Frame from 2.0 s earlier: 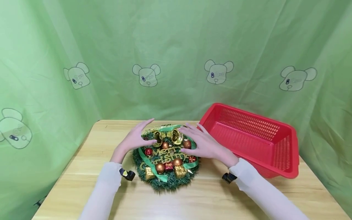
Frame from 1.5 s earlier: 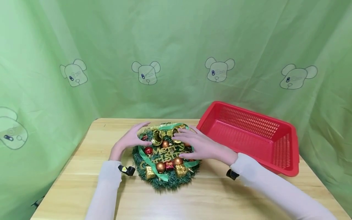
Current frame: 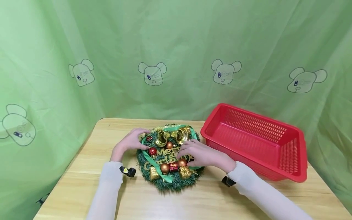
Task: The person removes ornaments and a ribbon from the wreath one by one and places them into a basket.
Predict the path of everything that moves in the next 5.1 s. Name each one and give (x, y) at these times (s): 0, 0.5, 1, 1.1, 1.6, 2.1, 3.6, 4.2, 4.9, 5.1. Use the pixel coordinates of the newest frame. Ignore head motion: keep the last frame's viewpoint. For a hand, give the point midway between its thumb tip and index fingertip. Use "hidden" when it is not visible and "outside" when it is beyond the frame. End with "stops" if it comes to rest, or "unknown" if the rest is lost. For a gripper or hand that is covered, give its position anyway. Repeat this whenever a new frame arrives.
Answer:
copper ball ornament: (182, 163) (182, 163) (182, 163) (182, 162) (182, 161) (181, 159) (187, 142) (202, 125) (227, 106) (228, 106)
right hand: (190, 161) (190, 163) (190, 162) (190, 162) (190, 161) (189, 157) (195, 143) (210, 126) (235, 108) (236, 108)

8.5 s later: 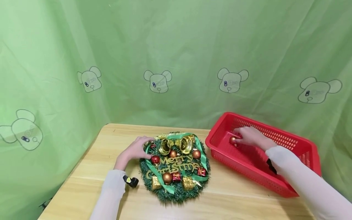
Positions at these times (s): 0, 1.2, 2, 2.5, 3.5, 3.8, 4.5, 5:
right hand: (241, 137) (235, 124) (207, 130) (185, 146) (173, 168) (173, 172) (174, 175) (174, 176)

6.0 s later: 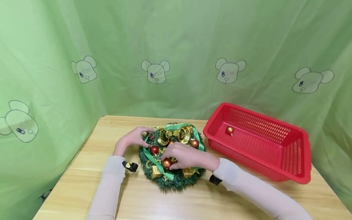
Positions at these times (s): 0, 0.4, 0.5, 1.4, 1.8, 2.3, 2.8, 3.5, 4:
copper ball ornament: (167, 163) (167, 159) (167, 158) (180, 144) (188, 137) (198, 128) (208, 121) (220, 113) (226, 111)
right hand: (175, 163) (175, 159) (175, 158) (187, 144) (195, 137) (206, 129) (215, 122) (228, 115) (233, 113)

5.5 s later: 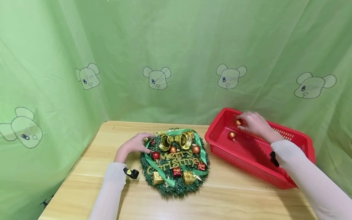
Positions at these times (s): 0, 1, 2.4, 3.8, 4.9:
copper ball ornament: (240, 122) (240, 132) (237, 134) stops
right hand: (245, 123) (246, 132) (242, 135) (239, 124) (219, 126)

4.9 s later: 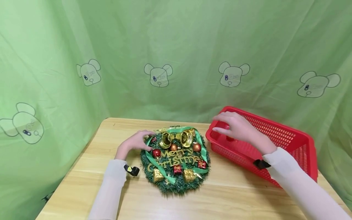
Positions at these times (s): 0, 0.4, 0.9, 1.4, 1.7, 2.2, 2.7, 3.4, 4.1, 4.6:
right hand: (221, 125) (209, 136) (202, 144) (202, 148) (202, 148) (203, 148) (203, 147) (200, 148) (200, 148) (206, 144)

